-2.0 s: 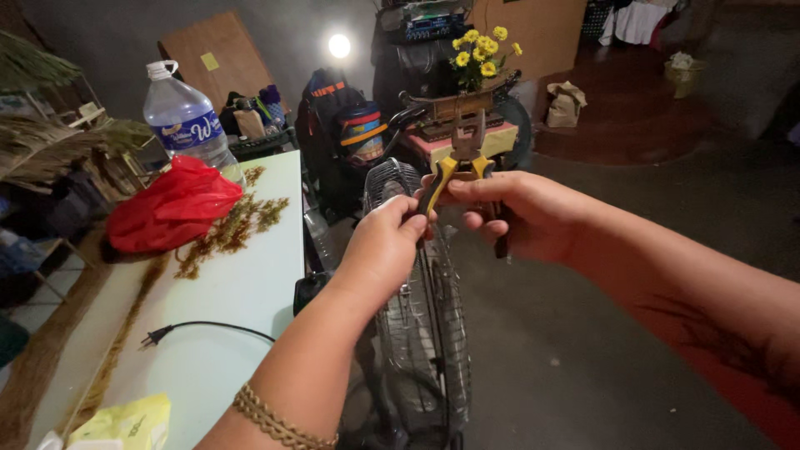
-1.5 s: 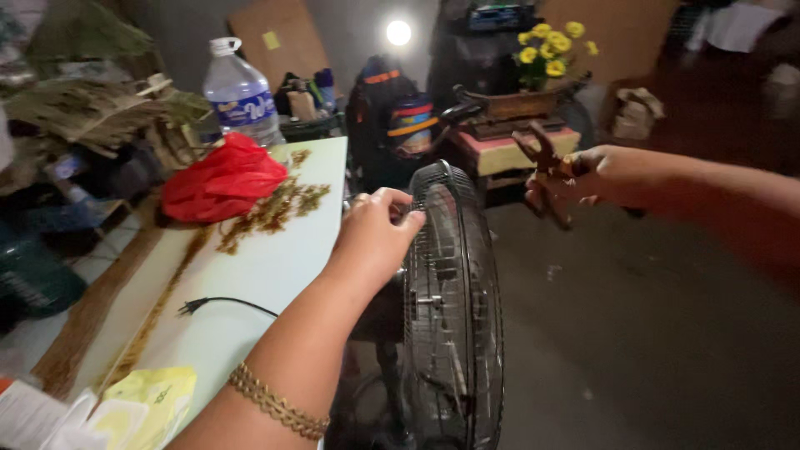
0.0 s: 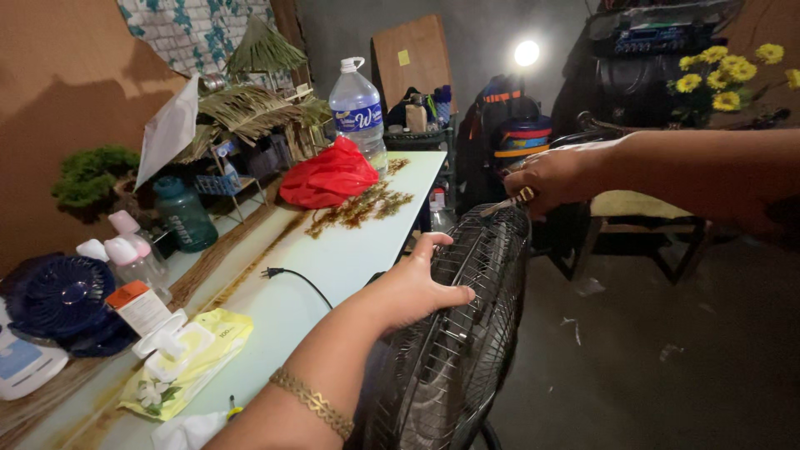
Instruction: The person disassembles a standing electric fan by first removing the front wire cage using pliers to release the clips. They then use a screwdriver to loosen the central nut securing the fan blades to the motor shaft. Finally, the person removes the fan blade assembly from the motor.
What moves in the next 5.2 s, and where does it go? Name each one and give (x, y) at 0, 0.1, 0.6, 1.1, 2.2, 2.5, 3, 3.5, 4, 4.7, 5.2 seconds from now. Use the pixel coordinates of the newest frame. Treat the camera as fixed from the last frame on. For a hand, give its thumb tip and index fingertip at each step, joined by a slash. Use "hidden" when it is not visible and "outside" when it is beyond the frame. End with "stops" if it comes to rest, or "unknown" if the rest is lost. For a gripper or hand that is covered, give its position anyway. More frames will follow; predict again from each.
yellow and black pliers: (521, 196) (517, 193) (511, 191) (514, 192) (530, 174) (547, 233) (537, 232) (523, 200) (519, 190) stops
black standing electric fan: (450, 331) (448, 332) (446, 335) (448, 337) (441, 324) (443, 322) (430, 343) (439, 343) (471, 337) (481, 332) (482, 329)
left hand: (474, 300)/(447, 239) (470, 297)/(444, 240) (469, 300)/(444, 240) (471, 305)/(444, 246) (467, 295)/(429, 238) (467, 291)/(422, 235) (471, 286)/(432, 230) (465, 299)/(453, 238) (485, 301)/(473, 240) (489, 296)/(466, 235) (492, 299)/(473, 238)
right hand: (534, 219)/(522, 202) (522, 210)/(512, 200) (524, 196)/(493, 194) (523, 210)/(494, 208) (535, 198)/(538, 211) (532, 228)/(523, 254) (536, 252)/(547, 244) (532, 203)/(502, 203) (525, 201)/(496, 213) (524, 211)/(502, 211) (526, 204)/(492, 212)

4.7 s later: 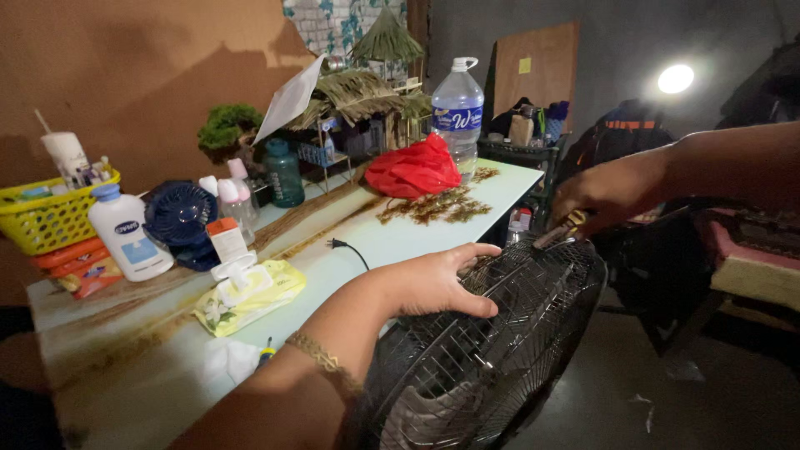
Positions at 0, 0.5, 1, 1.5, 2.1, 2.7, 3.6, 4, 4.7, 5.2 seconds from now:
yellow and black pliers: (572, 221) (571, 220) (577, 221) (578, 220) (583, 204) (623, 218) (616, 391) outside outside outside
black standing electric fan: (481, 350) (482, 347) (487, 351) (488, 347) (495, 347) (477, 350) (484, 372) (440, 377) (404, 367) (437, 349)
left hand: (492, 314)/(497, 250) (493, 319)/(502, 255) (496, 321)/(510, 257) (504, 308)/(504, 251) (507, 314)/(499, 254) (492, 319)/(487, 256) (495, 333)/(491, 307) (440, 383)/(467, 318) (400, 374)/(404, 360) (437, 292)/(435, 291)
right hand: (573, 244)/(550, 238) (578, 238)/(540, 237) (576, 244)/(551, 241) (582, 250)/(571, 245) (588, 223)/(596, 217) (596, 242)/(614, 258) (590, 376)/(578, 377) outside outside outside

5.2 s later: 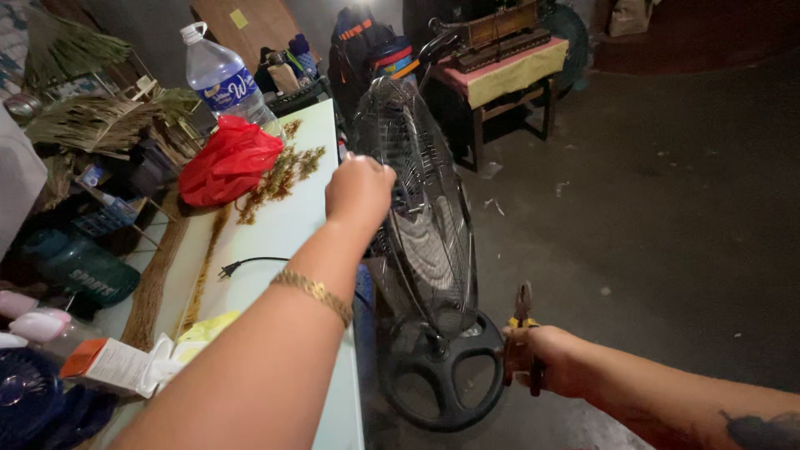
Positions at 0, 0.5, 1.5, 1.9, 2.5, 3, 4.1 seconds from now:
yellow and black pliers: (522, 329) (498, 363) (486, 359) (478, 354) (485, 360) (489, 348) (499, 351)
black standing electric fan: (415, 210) (416, 201) (416, 198) (414, 198) (408, 200) (409, 203) (398, 205)
left hand: (384, 171)/(379, 178) (385, 135)/(382, 152) (387, 134)/(382, 151) (385, 133)/(375, 146) (390, 130)/(371, 136) (395, 132)/(369, 133) (399, 145)/(383, 143)
right hand: (508, 330)/(503, 341) (489, 373)/(489, 390) (476, 371)/(477, 375) (469, 362)/(475, 384) (474, 366)/(480, 384) (473, 355)/(489, 372) (480, 336)/(496, 357)

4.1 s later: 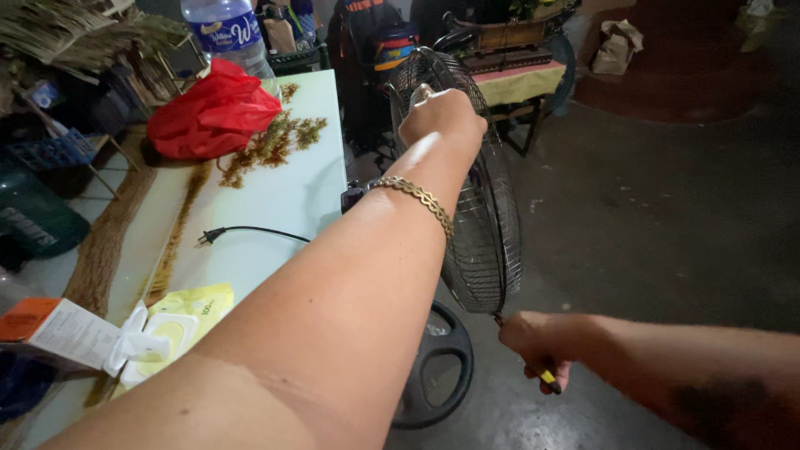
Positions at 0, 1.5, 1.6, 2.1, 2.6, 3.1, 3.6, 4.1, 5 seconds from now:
yellow and black pliers: (525, 351) (563, 280) (564, 273) (546, 227) (498, 195) (482, 166) (448, 118) (413, 108) (406, 130)
black standing electric fan: (460, 188) (479, 181) (492, 176) (505, 158) (503, 152) (495, 126) (471, 137) (468, 117) (460, 108)
left hand: (479, 122)/(456, 117) (471, 126)/(454, 136) (474, 122)/(457, 136) (465, 121)/(450, 137) (480, 81)/(434, 89) (473, 59)/(412, 23) (444, 92)/(386, 55) (434, 85)/(388, 32) (431, 93)/(401, 74)
right hand: (507, 335)/(520, 357) (553, 285)/(545, 281) (552, 276)/(544, 276) (534, 228)/(529, 229) (486, 197)/(484, 197) (475, 167)/(473, 172) (444, 121)/(447, 133) (414, 113)/(427, 124) (415, 129)/(408, 143)

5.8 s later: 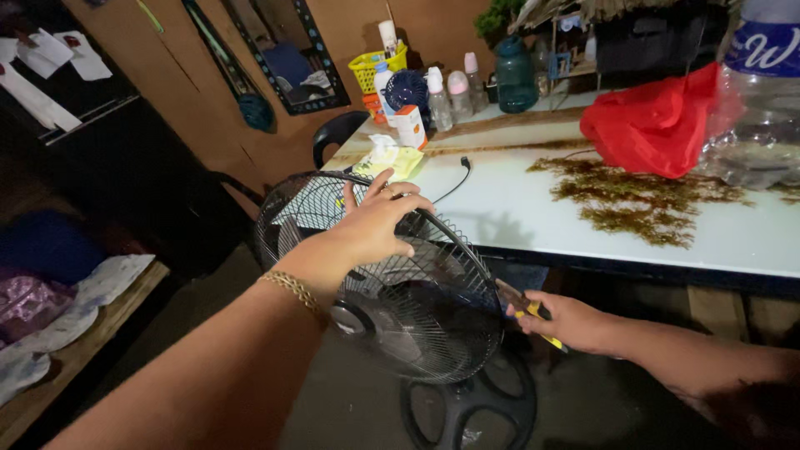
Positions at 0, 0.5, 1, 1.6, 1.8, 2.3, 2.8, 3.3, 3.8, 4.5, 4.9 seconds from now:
yellow and black pliers: (530, 307) (551, 297) (560, 301) (527, 338) (516, 339) (548, 380) (554, 393) (447, 428) (406, 417) (435, 398) (415, 377)
black standing electric fan: (379, 278) (382, 283) (375, 284) (349, 287) (349, 284) (353, 289) (350, 269) (314, 264) (312, 241) (319, 233) (333, 232)
left hand: (408, 261)/(430, 218) (416, 261)/(437, 217) (416, 262)/(433, 210) (393, 274)/(398, 228) (388, 275)/(393, 229) (385, 269)/(392, 224) (368, 241)/(385, 189) (315, 226)/(323, 176) (315, 197)/(327, 153) (313, 176)/(331, 139) (322, 169)/(335, 132)
right hand: (521, 326)/(511, 313) (543, 320)/(542, 311) (549, 325)/(546, 314) (509, 336)/(509, 327) (500, 340)/(497, 335) (527, 379)/(527, 369) (545, 384)/(531, 394) (446, 414)/(447, 410) (414, 397)/(397, 399) (451, 391)/(438, 383) (429, 373)/(416, 364)

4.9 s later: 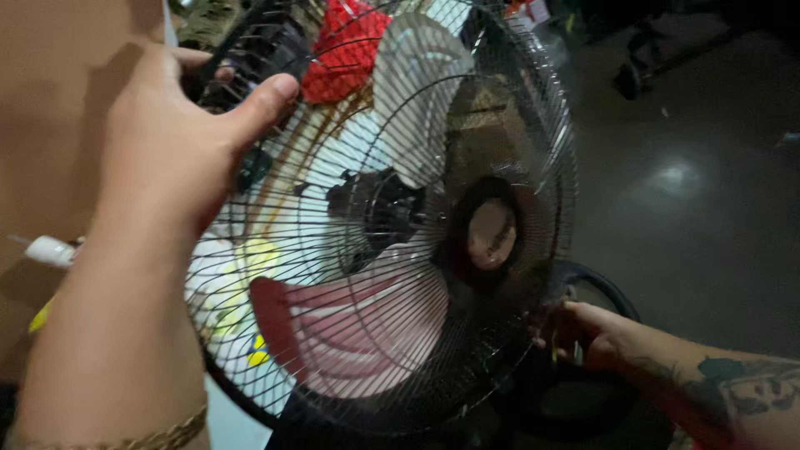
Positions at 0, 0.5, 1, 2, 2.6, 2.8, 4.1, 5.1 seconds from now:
yellow and black pliers: (565, 331) (581, 330) (590, 323) (585, 321) (591, 320) (591, 328) (601, 319) (594, 344)
black standing electric fan: (400, 219) (438, 200) (448, 202) (449, 209) (448, 210) (452, 207) (451, 204) (445, 203)
left hand: (285, 91)/(201, 67) (329, 116)/(237, 45) (327, 108)/(242, 41) (337, 122)/(250, 58) (339, 115)/(248, 61) (340, 116)/(263, 74) (325, 92)/(281, 99) (337, 74)/(335, 69)
right hand: (558, 309)/(545, 329) (557, 317)/(546, 331) (569, 312)/(562, 323) (600, 336)/(571, 309) (583, 303)/(567, 314) (586, 313)/(570, 324) (604, 296)/(595, 301) (586, 323)/(582, 342)

